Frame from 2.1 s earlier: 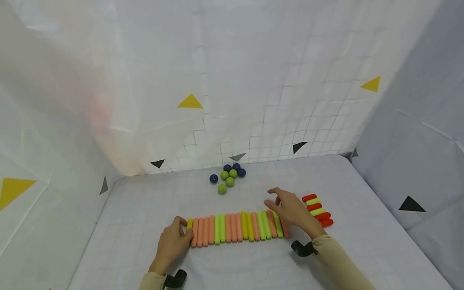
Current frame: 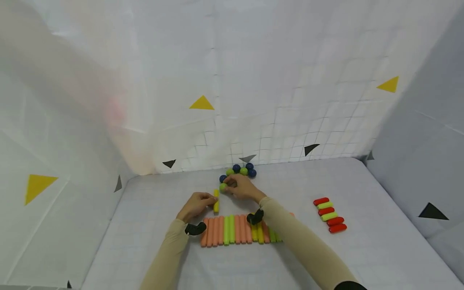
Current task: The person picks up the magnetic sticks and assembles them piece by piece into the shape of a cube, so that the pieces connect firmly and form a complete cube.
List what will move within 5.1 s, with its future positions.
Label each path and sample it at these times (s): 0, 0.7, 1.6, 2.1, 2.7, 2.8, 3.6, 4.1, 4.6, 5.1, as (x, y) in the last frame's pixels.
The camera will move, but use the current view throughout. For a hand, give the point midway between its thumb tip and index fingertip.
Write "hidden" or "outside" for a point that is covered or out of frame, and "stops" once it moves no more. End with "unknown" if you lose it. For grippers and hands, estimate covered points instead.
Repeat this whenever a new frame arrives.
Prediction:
lime green magnetic stick: (226, 230) (226, 230) (226, 230) (226, 231) (231, 209) (232, 202) (230, 188) stops
dark blue magnetic ball: (249, 167) (249, 167) (249, 167) (249, 167) (249, 167) (249, 167) (249, 167) (249, 167) (263, 185) (274, 201)
right hand: (229, 186) (225, 186) (229, 217) (230, 221) (239, 201) (242, 197) (244, 185) (245, 182) (281, 188) (274, 197)

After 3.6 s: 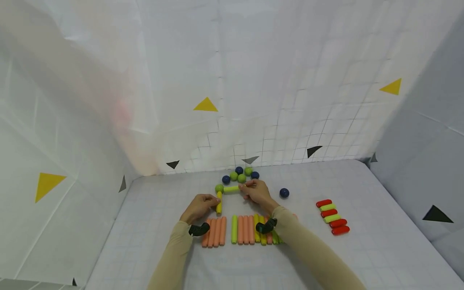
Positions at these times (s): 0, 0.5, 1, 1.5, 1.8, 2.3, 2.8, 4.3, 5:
dark blue magnetic ball: (284, 193) (284, 193) (281, 195) (277, 198) (262, 193) (248, 189) stops
left hand: (224, 202) (224, 202) (225, 203) (224, 203) (224, 203) (224, 203) (225, 203) (226, 190) (225, 190)
right hand: (246, 186) (248, 184) (283, 189) (277, 199) (262, 193) (248, 191) (249, 191) (254, 188) (239, 209)

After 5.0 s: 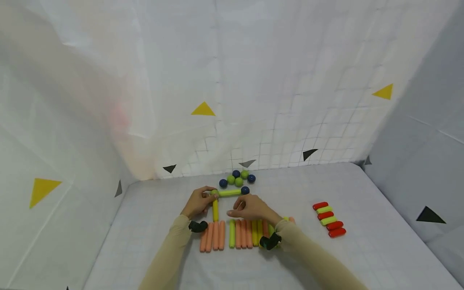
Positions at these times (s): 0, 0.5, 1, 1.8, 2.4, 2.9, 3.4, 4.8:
salmon pink magnetic stick: (203, 238) (203, 238) (203, 238) (203, 238) (209, 232) (210, 230) (232, 201) (252, 196)
salmon pink magnetic stick: (210, 237) (210, 237) (212, 239) (215, 249) (216, 256) (217, 251) stops
salmon pink magnetic stick: (215, 237) (215, 237) (220, 241) (222, 250) (223, 255) (222, 250) stops
salmon pink magnetic stick: (222, 235) (222, 235) (226, 241) (227, 249) (228, 255) (228, 247) stops
right hand: (237, 212) (220, 224) (222, 226) (217, 232) (215, 237) (216, 233) (237, 199) (258, 198)

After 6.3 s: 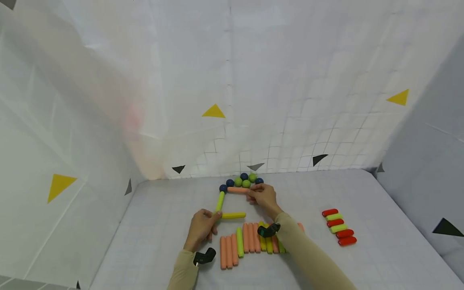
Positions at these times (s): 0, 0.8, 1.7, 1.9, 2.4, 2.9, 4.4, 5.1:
green magnetic ball: (246, 184) (249, 183) (251, 188) stops
lime green magnetic stick: (240, 242) (240, 242) (240, 242) (240, 242) (240, 242) (240, 242) (240, 257) (242, 235)
salmon pink magnetic stick: (246, 238) (246, 238) (246, 238) (246, 238) (246, 238) (246, 238) (248, 258) (246, 249)
right hand: (254, 191) (251, 181) (251, 191) (249, 192) (250, 191) (251, 191) (244, 250) (245, 229)

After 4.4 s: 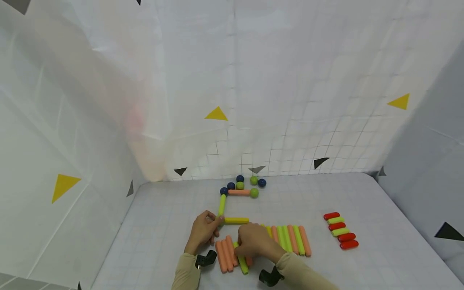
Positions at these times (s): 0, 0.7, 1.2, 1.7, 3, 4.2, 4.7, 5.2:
lime green magnetic stick: (241, 259) (244, 237) (259, 209) (256, 208) (257, 206) (256, 207) (256, 206) (256, 203)
dark blue magnetic ball: (262, 183) (262, 183) (262, 183) (262, 183) (262, 183) (265, 191) (262, 201) (256, 213)
right hand: (246, 252) (246, 231) (264, 205) (261, 205) (272, 180) (269, 189) (264, 202) (258, 215)

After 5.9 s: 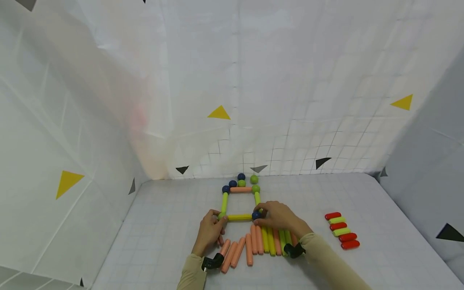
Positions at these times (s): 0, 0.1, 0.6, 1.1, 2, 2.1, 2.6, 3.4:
salmon pink magnetic stick: (224, 250) (224, 250) (224, 250) (224, 250) (224, 250) (224, 250) (224, 250) (235, 257)
right hand: (259, 219) (259, 219) (259, 218) (258, 217) (256, 214) (251, 221) (228, 244) (240, 254)

